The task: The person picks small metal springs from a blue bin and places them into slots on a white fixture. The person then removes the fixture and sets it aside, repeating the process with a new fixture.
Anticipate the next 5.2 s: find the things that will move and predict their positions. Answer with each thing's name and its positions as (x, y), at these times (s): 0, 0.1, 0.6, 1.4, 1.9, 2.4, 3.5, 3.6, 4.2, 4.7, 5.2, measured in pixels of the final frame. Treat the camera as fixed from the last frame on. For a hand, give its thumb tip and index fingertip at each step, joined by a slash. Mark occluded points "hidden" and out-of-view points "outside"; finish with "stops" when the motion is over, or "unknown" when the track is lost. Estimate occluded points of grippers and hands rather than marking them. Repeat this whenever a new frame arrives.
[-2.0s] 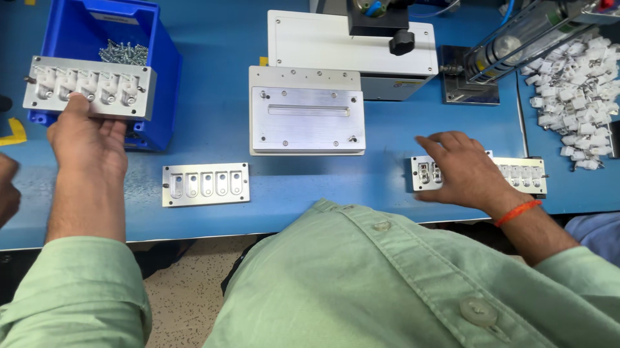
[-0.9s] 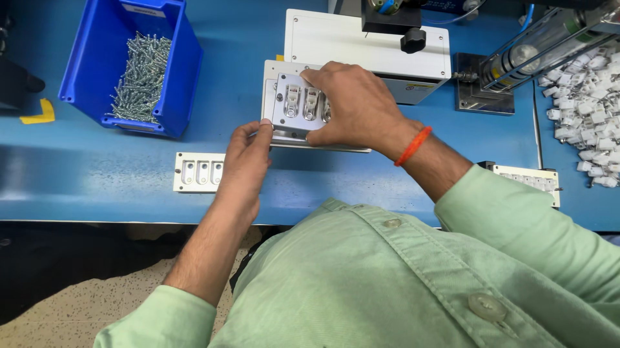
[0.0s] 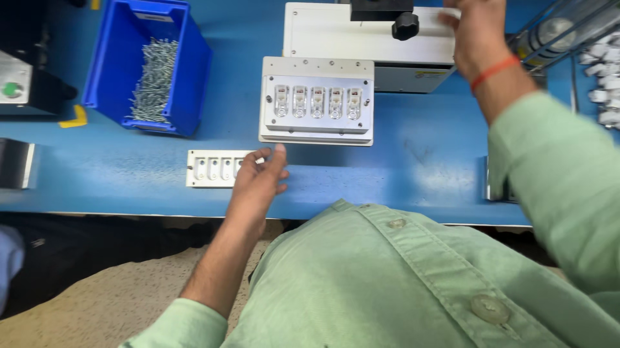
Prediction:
empty five-slot metal plate: (225, 169) (225, 169) (221, 164) (418, 153) (481, 117) (525, 103) (525, 103) (525, 103) (525, 103) (525, 103) hidden
bunch of small metal springs: hidden hidden hidden hidden hidden hidden (165, 76) (162, 76) (141, 55) (205, 74) (349, 107)
left hand: (282, 146)/(273, 151) (281, 163)/(273, 161) (195, 164)/(166, 164) (317, 183)/(317, 173) (290, 184)/(289, 177) (174, 125)/(171, 124) (166, 91)/(168, 80) (161, 87)/(164, 78) (143, 57)/(144, 50) (201, 71)/(208, 65) (348, 107)/(363, 121)

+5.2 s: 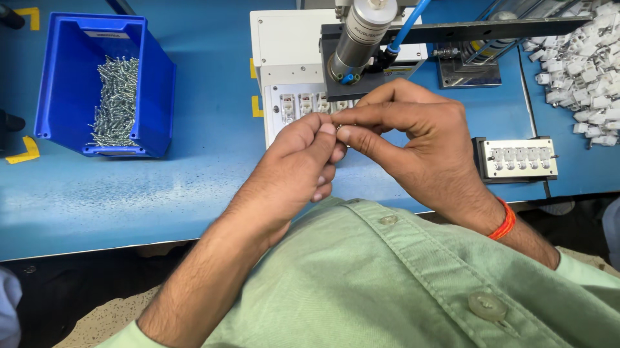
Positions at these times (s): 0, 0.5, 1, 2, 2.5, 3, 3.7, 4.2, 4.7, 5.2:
bunch of small metal springs: (337, 129) (330, 121) (321, 130) (355, 130) (358, 124) (372, 130) (382, 113) (389, 110) (390, 108) (404, 87)
left hand: (335, 128)/(352, 138) (325, 125)/(345, 112) (324, 142)/(336, 121) (357, 138)/(363, 128) (352, 115)/(370, 116) (361, 121)/(376, 123) (386, 124)/(385, 113) (386, 126)/(382, 116) (377, 98)/(390, 106) (378, 81)/(393, 95)
right hand: (342, 134)/(335, 111) (404, 85)/(405, 72) (377, 96)/(377, 83) (366, 133)/(364, 117) (377, 140)/(377, 102) (384, 128)/(388, 115) (391, 112)/(393, 101) (394, 107)/(399, 94) (414, 111)/(419, 96) (438, 88)/(422, 94)

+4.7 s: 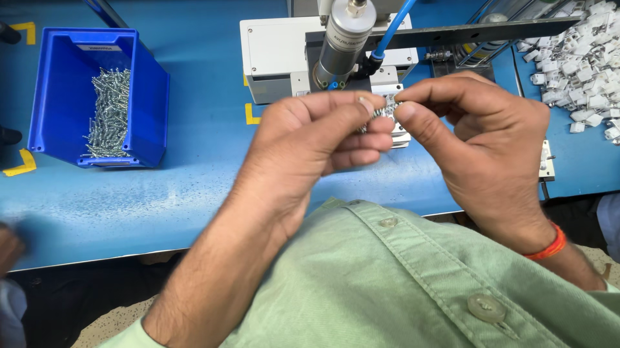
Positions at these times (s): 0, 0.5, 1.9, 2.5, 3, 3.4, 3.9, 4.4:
bunch of small metal springs: (382, 112) (395, 92) (372, 99) (325, 97) (262, 122) (221, 137) (290, 137) (292, 118)
left hand: (367, 103)/(382, 111) (368, 87)/(384, 100) (369, 112)/(369, 123) (320, 105)/(320, 108) (280, 98)/(291, 104) (246, 114)/(258, 116) (299, 140)/(311, 147) (294, 122)/(297, 129)
right hand: (406, 115)/(410, 101) (429, 92)/(414, 98) (376, 105)/(379, 83) (334, 101)/(338, 90) (325, 96)/(328, 93) (321, 102)/(322, 95) (312, 133)/(306, 126) (315, 116)/(313, 109)

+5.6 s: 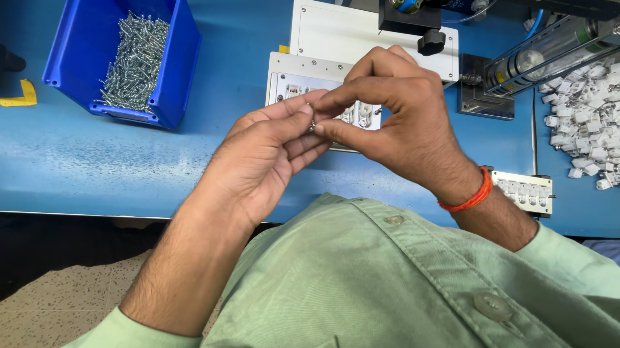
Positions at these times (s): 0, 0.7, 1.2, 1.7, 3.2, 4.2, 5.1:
metal five-slot fixture with white parts: (327, 104) (327, 104) (327, 104) (327, 104) (327, 104) (320, 106) (52, 40)
bunch of small metal springs: (312, 123) (332, 127) (330, 110) (325, 84) (293, 96) hidden hidden
left hand: (308, 109)/(329, 97) (330, 112)/(350, 106) (327, 98)/(347, 88) (271, 99)/(278, 89) (226, 132)/(215, 109) (193, 185)/(193, 172) (171, 311)/(175, 304)
right hand: (318, 129)/(322, 104) (339, 138)/(341, 112) (332, 127)/(333, 93) (334, 88)/(337, 76) (298, 96)/(298, 89) (325, 144)/(319, 77) (64, 82)/outside

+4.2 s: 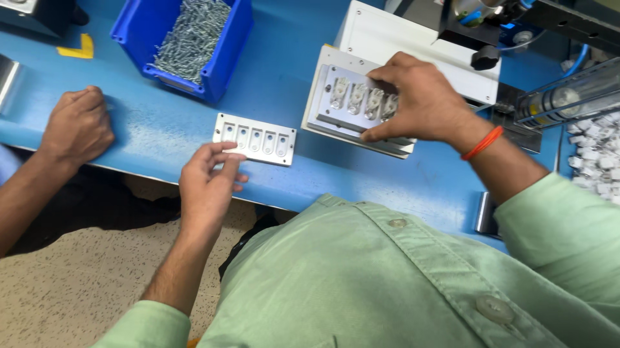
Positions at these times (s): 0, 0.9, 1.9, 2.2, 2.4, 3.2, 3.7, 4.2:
metal five-slot fixture with white parts: (371, 103) outside hidden hidden hidden hidden hidden hidden
empty five-slot metal plate: (254, 139) (254, 139) (493, 164) (528, 164) stops
metal five-slot fixture with white parts: (575, 210) (575, 210) (575, 210) (551, 216) (562, 203) (384, 97) (368, 96) (368, 96)
left hand: (235, 157)/(236, 146) (179, 280)/(184, 275) (193, 258)/(195, 256) (219, 237)/(206, 257) (238, 215)/(216, 236) (323, 101)/(311, 105) (316, 119)/(297, 125) (230, 120)/(231, 122)
right hand: (367, 141)/(373, 77) (147, 41)/outside (502, 188)/(497, 161) (512, 247)/(513, 201) (522, 237)/(529, 189) (344, 137)/(353, 73) (480, 55)/(480, 48) unknown

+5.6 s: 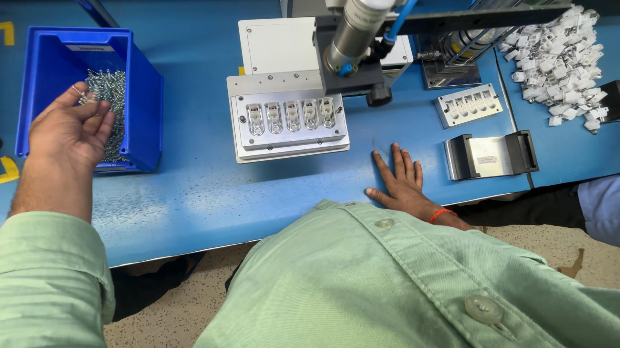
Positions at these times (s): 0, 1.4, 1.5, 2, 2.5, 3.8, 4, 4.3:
bunch of small metal springs: (85, 97) (336, 117) (340, 117) (338, 127) (326, 144) (318, 168) (325, 167) (328, 169)
small metal spring: hidden hidden hidden (384, 90) (394, 97) (353, 121) (352, 120) (347, 123)
left hand: (93, 101)/(81, 86) (346, 117)/(356, 96) (352, 118)/(360, 97) (335, 122)/(343, 104) (328, 139)/(325, 118) (312, 163)/(315, 146) (322, 160)/(323, 143) (328, 160)/(328, 144)
right hand: (368, 192)/(375, 155) (349, 109)/(358, 94) (361, 104)/(367, 93) (404, 85)/(401, 71) (405, 99)/(405, 90) (357, 121)/(354, 112) (359, 119)/(356, 110) (355, 122)/(351, 109)

